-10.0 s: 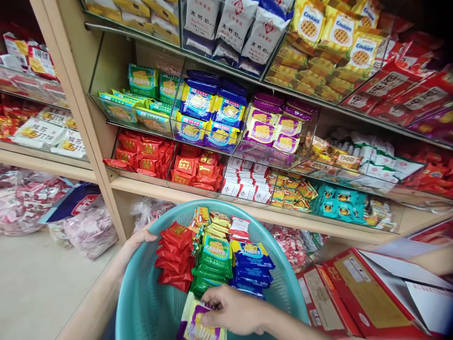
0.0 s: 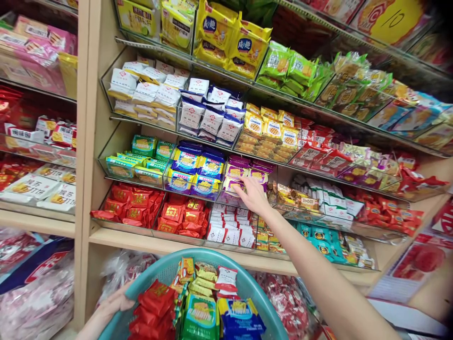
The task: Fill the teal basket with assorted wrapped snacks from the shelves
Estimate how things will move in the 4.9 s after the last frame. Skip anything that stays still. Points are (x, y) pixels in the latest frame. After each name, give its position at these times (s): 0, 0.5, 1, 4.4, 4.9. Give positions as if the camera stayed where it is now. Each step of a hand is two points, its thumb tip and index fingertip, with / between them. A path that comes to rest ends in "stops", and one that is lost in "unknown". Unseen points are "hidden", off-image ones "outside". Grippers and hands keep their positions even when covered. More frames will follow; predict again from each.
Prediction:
purple and cream biscuit packet: (234, 186) (237, 189) (255, 178) hidden hidden
right hand: (235, 186)/(237, 179) (235, 188)/(238, 184) (257, 179)/(262, 177) unknown

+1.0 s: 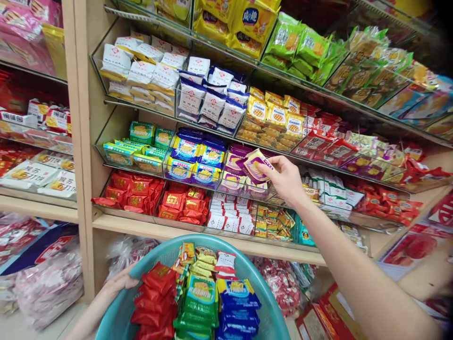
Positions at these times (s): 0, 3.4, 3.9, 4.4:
left hand: (139, 277)/(149, 257) (228, 154)/(228, 152) (234, 151)/(241, 147) (233, 148)/(237, 143)

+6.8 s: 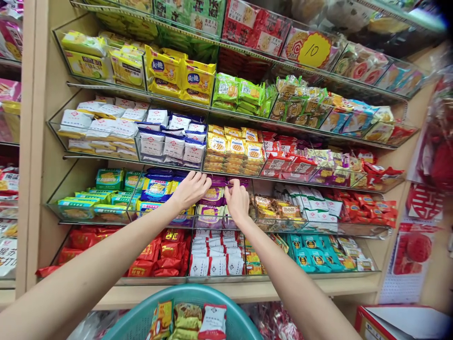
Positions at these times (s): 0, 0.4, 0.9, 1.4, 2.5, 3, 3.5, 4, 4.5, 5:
stack of purple biscuit packets: (217, 181) (220, 181) (221, 182) (220, 184) (219, 199) (174, 307) outside outside outside outside
left hand: (206, 186)/(208, 181) (209, 184)/(212, 177) (208, 184)/(213, 177) (209, 184)/(212, 179) (206, 204)/(211, 192) (148, 318)/(167, 288) outside outside outside outside
right hand: (228, 188)/(229, 185) (208, 203)/(205, 196) (206, 205)/(207, 195) (208, 205)/(206, 197) (209, 207)/(209, 199) (222, 228)/(219, 216) outside outside outside outside

